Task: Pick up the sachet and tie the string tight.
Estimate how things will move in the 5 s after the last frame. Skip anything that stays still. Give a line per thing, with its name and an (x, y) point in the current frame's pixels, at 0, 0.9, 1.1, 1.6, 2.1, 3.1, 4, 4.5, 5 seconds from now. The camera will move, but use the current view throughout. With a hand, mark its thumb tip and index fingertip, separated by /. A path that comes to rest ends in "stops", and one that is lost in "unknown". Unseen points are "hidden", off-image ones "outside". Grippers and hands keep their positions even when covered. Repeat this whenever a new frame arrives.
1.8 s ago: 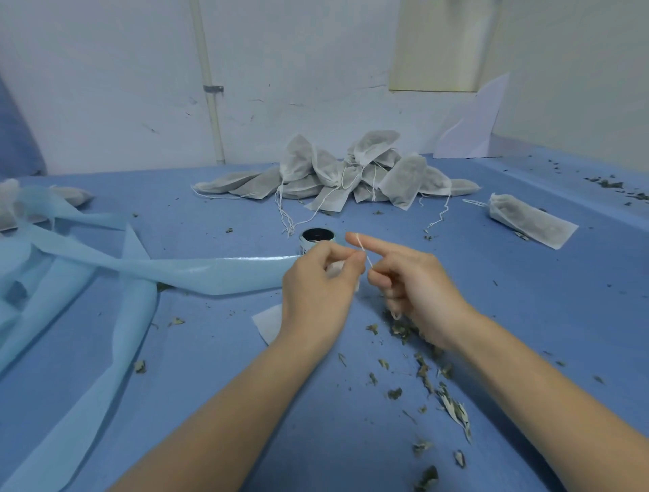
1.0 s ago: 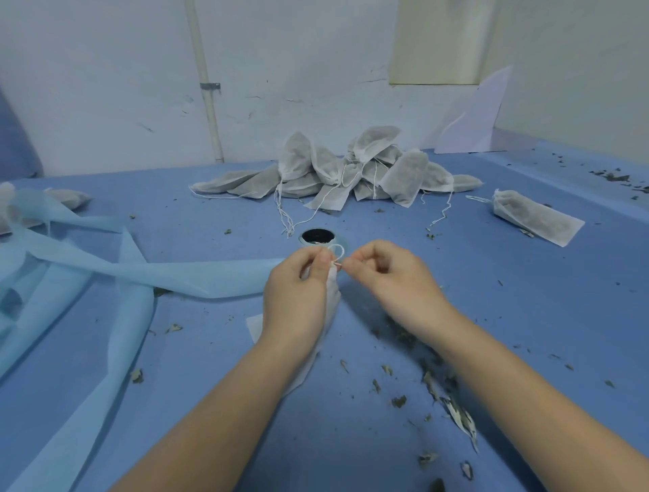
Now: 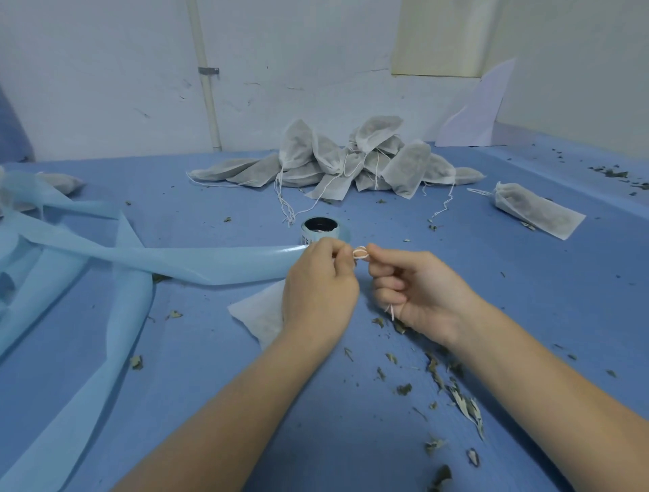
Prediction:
white drawstring herb sachet: (269, 309) (262, 313) (339, 337) (340, 312) (373, 259) (327, 231) (317, 200) (321, 204) (288, 188)
left hand: (343, 243)/(351, 253) (333, 225)/(343, 225) (319, 211)/(322, 214) (314, 198)/(320, 205) (374, 255)/(367, 254) (319, 217)/(317, 213) (312, 179)/(299, 177) (316, 184)/(304, 188) (278, 173)/(269, 179)
right hand: (363, 251)/(360, 258) (345, 215)/(336, 230) (339, 204)/(340, 220) (342, 204)/(340, 213) (422, 206)/(418, 217) (381, 208)/(365, 194) (352, 227)/(361, 174) (377, 196)/(371, 194) (314, 249)/(314, 206)

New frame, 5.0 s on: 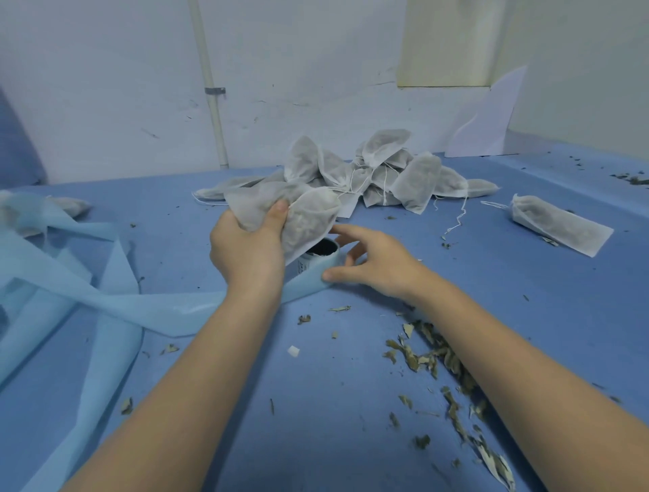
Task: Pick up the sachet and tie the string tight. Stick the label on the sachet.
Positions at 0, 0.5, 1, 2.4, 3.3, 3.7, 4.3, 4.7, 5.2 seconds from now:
white drawstring herb sachet: (290, 211) (315, 233) (304, 225) (313, 229) (340, 235) (352, 237) (344, 253) (307, 180) outside
label roll with blue backing strip: (320, 259) (348, 262) (343, 261) (331, 274) hidden hidden hidden (327, 251) (327, 251)
small white printed label: hidden hidden (345, 267) hidden (361, 243) (371, 233) (352, 239) (326, 163) outside
left hand: (280, 195)/(270, 202) (302, 214)/(290, 220) (293, 209)/(282, 215) (300, 212)/(285, 218) (355, 227)/(348, 223) (382, 247)/(365, 221) (341, 220)/(340, 220) (271, 191)/(283, 220) (363, 206)/(362, 225)
right hand: (319, 273)/(319, 227) (308, 272)/(339, 225) (321, 279)/(336, 256) (318, 280)/(334, 277) (354, 237)/(367, 228) (362, 226)/(369, 212) (350, 240)/(370, 198) (317, 162)/(341, 171) (322, 157)/(316, 179)

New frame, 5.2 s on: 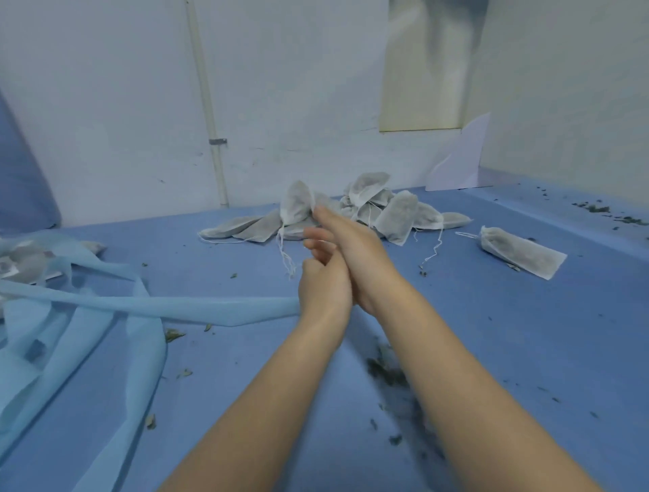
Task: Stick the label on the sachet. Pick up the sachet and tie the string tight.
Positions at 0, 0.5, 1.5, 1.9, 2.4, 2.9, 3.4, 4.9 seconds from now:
white drawstring herb sachet: (521, 253) (521, 253) (449, 225) (406, 267) (366, 300) (282, 329) (286, 359) (276, 363)
left hand: (345, 246)/(345, 260) (450, 271)/(467, 270) (460, 255)/(423, 222) (390, 272)/(399, 253) (361, 321)/(364, 280) (388, 299)/(381, 303) (368, 291)/(371, 298) (345, 293)/(359, 301)
right hand: (310, 210)/(306, 227) (451, 250)/(439, 252) (459, 227)/(449, 230) (449, 252)/(455, 234) (383, 279)/(380, 297) (373, 266)/(375, 281) (395, 284)/(387, 287) (355, 298)/(351, 310)

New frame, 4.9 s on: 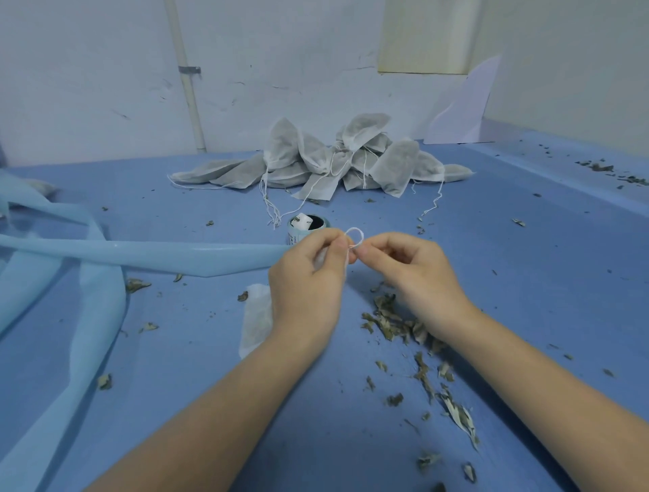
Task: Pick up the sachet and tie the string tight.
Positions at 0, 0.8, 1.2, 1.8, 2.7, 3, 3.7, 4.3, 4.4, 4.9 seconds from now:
white drawstring herb sachet: (259, 317) (263, 318) (261, 318) (255, 316) (361, 328) (387, 271) (361, 254) (333, 233) (299, 215) (254, 200)
left hand: (340, 238)/(356, 247) (352, 239)/(355, 242) (345, 241)/(350, 224) (351, 238)/(352, 241) (328, 193)/(340, 203) (389, 232)/(371, 245) (380, 247)/(375, 236) (328, 226)/(321, 215) (295, 207)/(284, 199) (251, 191)/(241, 187)
right hand: (352, 244)/(346, 258) (369, 239)/(365, 242) (368, 249)/(366, 250) (363, 242)/(360, 254) (360, 212)/(360, 219) (425, 203)/(430, 220) (377, 232)/(377, 233) (375, 204)/(359, 193) (373, 189)/(354, 193) (303, 247)/(308, 205)

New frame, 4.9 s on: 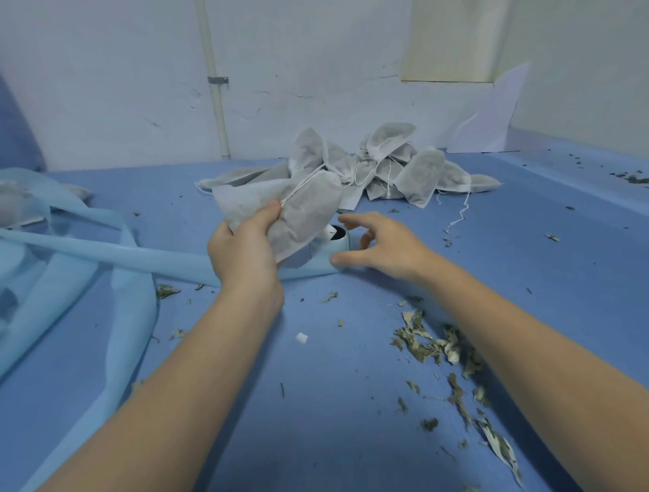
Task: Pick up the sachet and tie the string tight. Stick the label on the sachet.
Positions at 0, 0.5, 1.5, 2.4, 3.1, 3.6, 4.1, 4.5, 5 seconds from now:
white drawstring herb sachet: (284, 211) (319, 207) (330, 205) (382, 201) (395, 225) (364, 234) outside stops
label roll with blue backing strip: (331, 244) (336, 250) (340, 252) (343, 237) stops
small white printed label: hidden hidden (349, 250) (396, 215) (411, 226) (374, 222) hidden hidden hidden
left hand: (282, 202)/(272, 198) (301, 192)/(293, 191) (308, 196)/(298, 192) (382, 204)/(384, 189) (402, 247)/(395, 213) (363, 208)/(355, 213) (289, 181)/(314, 199) (346, 170)/(334, 176) (311, 166)/(310, 167)
right hand: (329, 258)/(334, 216) (315, 258)/(339, 230) (348, 249)/(360, 249) (386, 213)/(399, 206) (397, 196)/(409, 198) (380, 230)/(418, 208) (255, 72)/(231, 109) (333, 160)/(326, 174) (318, 186)/(331, 193)

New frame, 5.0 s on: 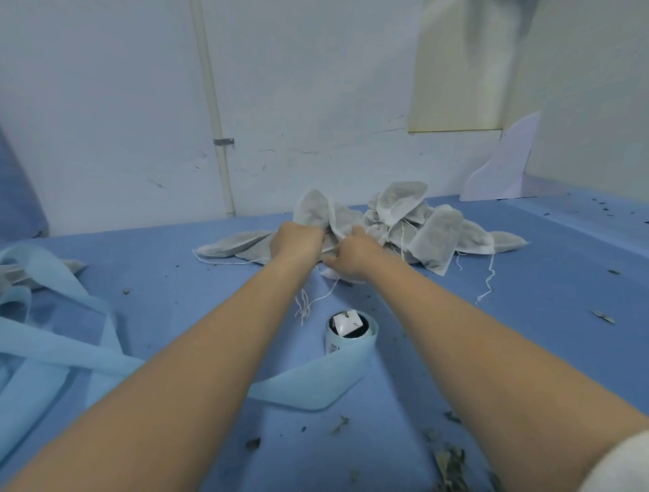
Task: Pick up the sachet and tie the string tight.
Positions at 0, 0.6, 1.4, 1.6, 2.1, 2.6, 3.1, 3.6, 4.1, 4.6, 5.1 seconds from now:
white drawstring herb sachet: (344, 222) (364, 233) (356, 360) (294, 482) (251, 446) (248, 473) (242, 482) (244, 473) (246, 483) (235, 479) (241, 485)
left hand: (315, 241)/(314, 243) (365, 249)/(364, 207) (444, 418)/(375, 345) (394, 406)/(359, 368) (399, 405)/(388, 387) (384, 397)/(384, 411) (376, 396)/(371, 406) (358, 389)/(376, 404) (337, 384)/(361, 404) (359, 407)/(366, 412) (345, 400)/(355, 424)
right hand: (324, 256)/(338, 261) (376, 233)/(372, 214) (404, 373)/(383, 342) (381, 395)/(364, 354) (398, 366)/(386, 375) (425, 399)/(428, 423) (393, 431)/(352, 363) (371, 416)/(338, 372) (375, 403)/(371, 414) (377, 399)/(373, 423) (373, 417)/(366, 438)

